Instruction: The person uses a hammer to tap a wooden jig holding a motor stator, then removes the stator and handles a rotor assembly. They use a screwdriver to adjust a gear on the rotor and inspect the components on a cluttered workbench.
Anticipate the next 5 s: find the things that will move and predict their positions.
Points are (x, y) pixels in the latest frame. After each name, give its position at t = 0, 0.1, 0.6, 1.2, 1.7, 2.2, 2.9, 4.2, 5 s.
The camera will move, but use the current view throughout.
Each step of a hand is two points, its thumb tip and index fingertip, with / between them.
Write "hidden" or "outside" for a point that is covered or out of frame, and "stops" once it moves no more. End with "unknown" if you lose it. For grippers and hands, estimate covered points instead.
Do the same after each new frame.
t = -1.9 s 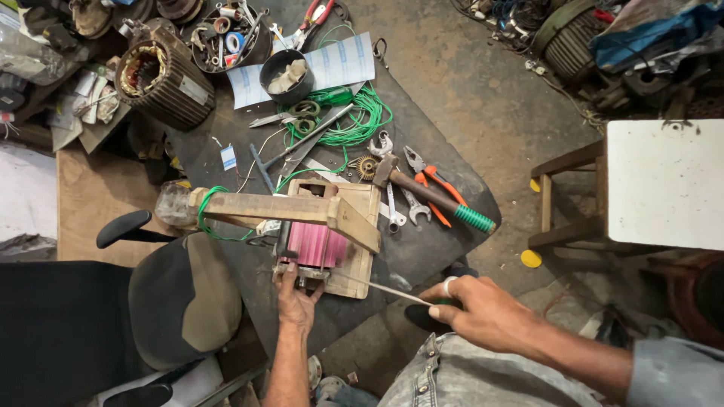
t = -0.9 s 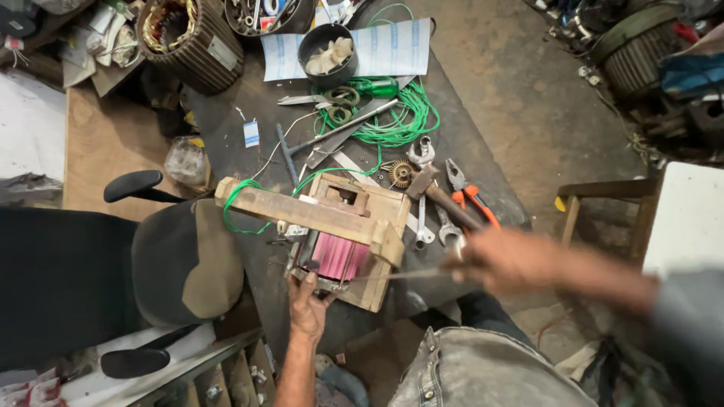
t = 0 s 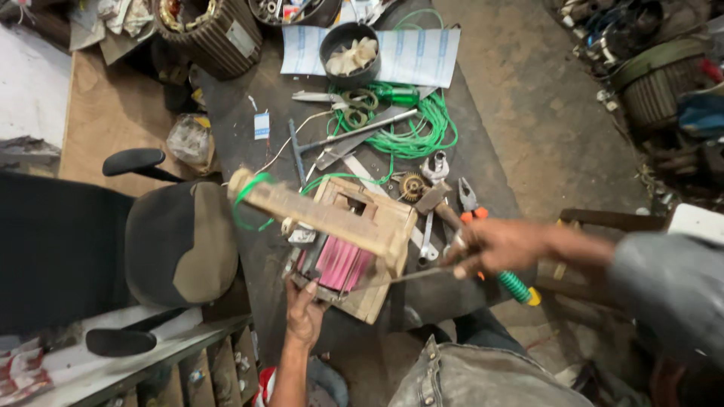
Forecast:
long green-handled screwdriver: (416, 275) (418, 294) (313, 344) (283, 339) (307, 296) (279, 277) (330, 275) (326, 161) (326, 161)
hammer with green grip: (477, 246) (477, 246) (477, 246) (477, 246) (477, 246) (477, 246) (477, 246) (415, 358) (363, 374)
wooden jig with pink motor stator: (343, 244) (344, 243) (324, 239) (321, 237) (331, 239) (331, 239) (331, 245) (333, 208) (318, 198)
round red motor end cover with bearing: (317, 291) (321, 284) (297, 278) (296, 274) (306, 280) (308, 280) (309, 282) (311, 250) (301, 240)
left hand: (314, 285)/(303, 258) (316, 284)/(301, 258) (322, 286)/(284, 254) (322, 285)/(281, 255) (322, 291)/(291, 255) (326, 291)/(301, 261) (335, 288)/(303, 261) (277, 243)/(292, 237) (267, 234)/(282, 230)
right hand: (452, 285)/(429, 272) (465, 303)/(447, 291) (374, 359)/(369, 334) (368, 343)/(368, 320) (372, 288)/(373, 270) (335, 278)/(326, 264) (385, 267)/(377, 252) (410, 348)/(412, 334) (344, 365)/(365, 324)

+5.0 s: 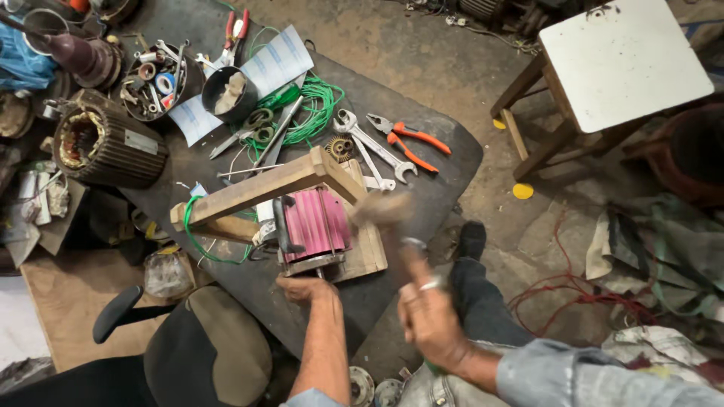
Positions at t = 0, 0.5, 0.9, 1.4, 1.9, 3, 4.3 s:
hammer with green grip: (409, 274) (385, 303) (405, 292) (467, 162) (437, 141) (420, 142) (420, 142)
wooden jig with pink motor stator: (303, 220) (307, 225) (313, 203) (339, 220) (357, 256) (348, 247) (342, 239)
round red motor end cover with bearing: (313, 265) (313, 271) (318, 253) (341, 263) (358, 294) (350, 287) (357, 289)
left hand: (281, 276)/(292, 269) (282, 275)/(294, 270) (285, 267)/(294, 262) (337, 259)/(315, 264) (356, 284)/(332, 286) (343, 281)/(332, 285) (316, 286)/(354, 279)
right hand: (393, 284)/(390, 249) (392, 292)/(384, 256) (407, 293)/(399, 261) (471, 176)/(466, 149) (424, 126)/(417, 114) (324, 206)/(279, 182) (315, 212)/(256, 188)

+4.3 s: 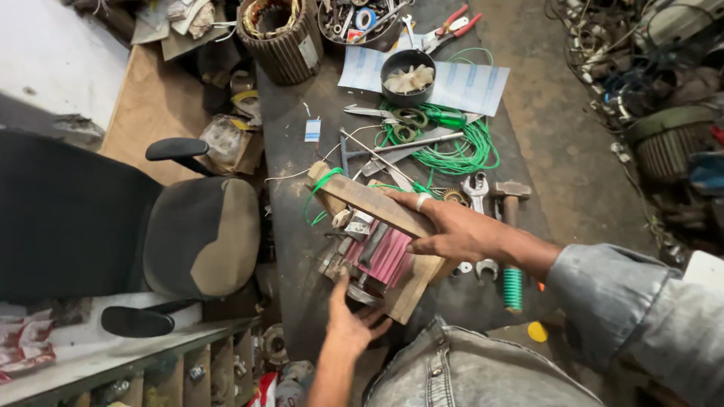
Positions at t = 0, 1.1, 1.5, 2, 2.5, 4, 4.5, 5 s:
hammer with green grip: (511, 244) (511, 244) (511, 244) (530, 241) (572, 247) (540, 271) (522, 264) (523, 206)
wooden jig with pink motor stator: (380, 243) (386, 256) (386, 256) (397, 251) (399, 245) (369, 272) (373, 275) (377, 273)
round red motor end cover with bearing: (362, 294) (408, 181) (453, 168) (439, 171) stops
rotor assembly with shaft, bracket and long bolts: hidden hidden (410, 205) (414, 213) (415, 204) (396, 219) (400, 222) (404, 217)
left hand: (343, 273)/(367, 285) (279, 212)/(344, 196) (335, 345)/(334, 347) (400, 260)/(374, 249) (406, 256)/(383, 234) (347, 268)/(344, 261) (350, 266)/(347, 259) (361, 265)/(355, 259)
right hand: (416, 252)/(385, 187) (452, 137)/(426, 134) (479, 132)/(482, 130) (506, 232)/(524, 198) (546, 219)/(551, 212) (520, 293)/(507, 270) (517, 266)/(499, 244) (502, 215)/(503, 202)

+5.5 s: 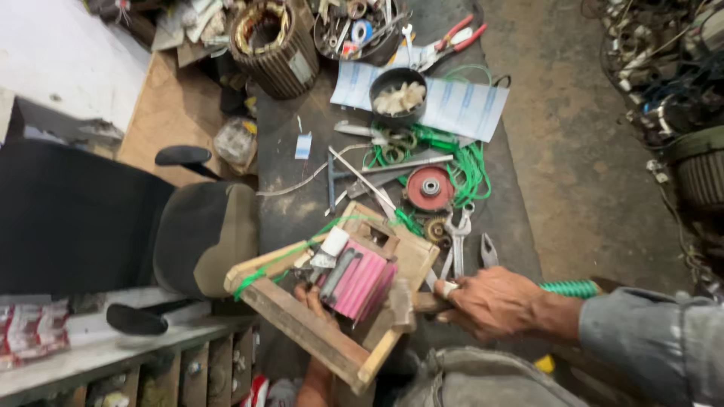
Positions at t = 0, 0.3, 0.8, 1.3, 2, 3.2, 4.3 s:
hammer with green grip: (489, 298) (483, 259) (506, 293) (474, 279) stops
wooden jig with pink motor stator: (344, 289) (338, 286) (340, 283) (320, 282) (305, 267) (276, 261) (289, 257)
rotor assembly with shaft, bracket and long bolts: (376, 235) (371, 232) (372, 227) (355, 230) (349, 231) (328, 250) (406, 243)
left hand: (312, 290)/(314, 283) (313, 290)/(315, 284) (307, 293)/(307, 280) (261, 284)/(291, 270) (263, 242)/(295, 240) (222, 296)/(229, 296) (331, 382)/(327, 378)
right hand: (438, 313)/(438, 288) (444, 280)/(452, 267) (481, 280)/(495, 267) (404, 279)/(413, 271) (354, 296)/(338, 304) (312, 261)/(326, 231) (428, 245)/(425, 234)

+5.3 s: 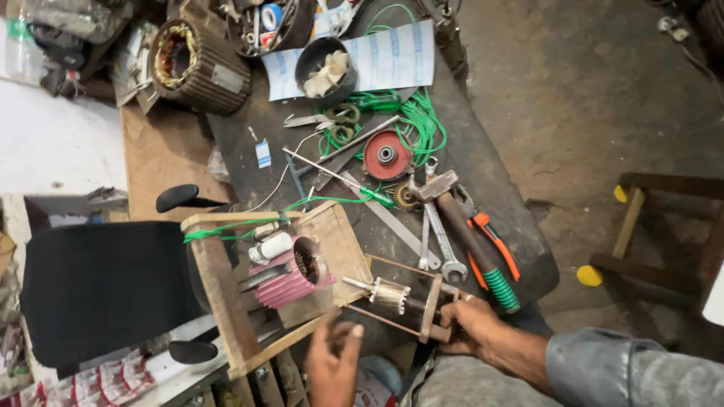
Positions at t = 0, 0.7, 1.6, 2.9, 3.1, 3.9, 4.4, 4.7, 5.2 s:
wooden jig with pink motor stator: (281, 280) (279, 280) (263, 296) (244, 301) (251, 297) (235, 267) (245, 281) (261, 288) (268, 303)
rotor assembly with shaft, bracket and long bolts: (409, 303) (422, 268) (436, 271) (436, 271) (436, 271) (436, 271) (436, 271) (429, 276) (432, 277)
left hand: (356, 327)/(335, 305) (233, 283)/(258, 273) (171, 331)/(225, 301) (145, 330)/(204, 307) (148, 329)/(210, 300) (184, 254)/(202, 247) (178, 288)/(238, 273) (208, 303)/(252, 277) (385, 317)/(355, 288)
right hand: (444, 324)/(435, 301) (437, 298)/(429, 300) (333, 303)/(347, 281) (297, 318)/(310, 293) (309, 306)/(327, 283) (267, 250)/(291, 241) (344, 293)/(349, 274) (405, 258)/(416, 239) (408, 251)/(417, 241)

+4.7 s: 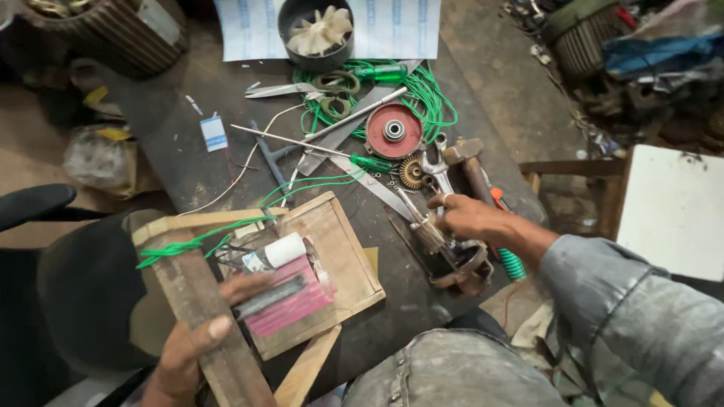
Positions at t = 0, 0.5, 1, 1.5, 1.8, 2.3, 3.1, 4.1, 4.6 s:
wooden jig with pink motor stator: (266, 296) (297, 308) stops
rotor assembly with shaft, bracket and long bolts: (443, 246) (443, 248) (446, 262) (446, 254) (448, 255) (477, 266) (466, 296) (458, 302) (451, 313)
left hand: (215, 325)/(259, 280) (462, 283)/(405, 263) (470, 297)/(464, 290) (472, 292)/(460, 278) (469, 294)/(462, 281) (474, 301)/(469, 289) (448, 302)/(445, 278) (432, 309)/(441, 282) (439, 312)/(446, 285)
right hand: (432, 226)/(429, 207) (430, 219)/(426, 212) (457, 258)/(436, 213) (428, 203)/(421, 196) (417, 148)/(406, 135) (520, 255)/(477, 248) (509, 293)/(504, 287) (492, 332)/(494, 299) (501, 300)/(487, 312)

